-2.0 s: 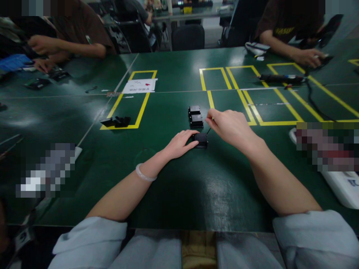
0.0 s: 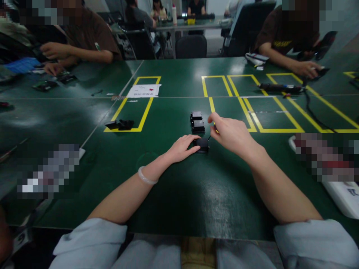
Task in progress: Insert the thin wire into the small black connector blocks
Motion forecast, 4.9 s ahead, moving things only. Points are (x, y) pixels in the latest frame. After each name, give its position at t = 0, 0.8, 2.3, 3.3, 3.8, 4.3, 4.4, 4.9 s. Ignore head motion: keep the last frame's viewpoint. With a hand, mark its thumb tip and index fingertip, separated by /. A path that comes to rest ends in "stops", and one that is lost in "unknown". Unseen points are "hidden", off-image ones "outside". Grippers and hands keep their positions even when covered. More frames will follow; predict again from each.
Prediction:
small thin screwdriver with yellow-green handle: (213, 131) (212, 130) (202, 131) (201, 135) stops
left hand: (200, 147)/(201, 140) (201, 147)/(201, 139) (206, 152)/(203, 142) stops
right hand: (213, 126)/(210, 122) (212, 125)/(210, 122) (201, 123)/(201, 122) (197, 124)/(204, 127) (196, 126)/(199, 125) (198, 126)/(197, 125) (199, 126)/(196, 125) (197, 127)/(198, 127)

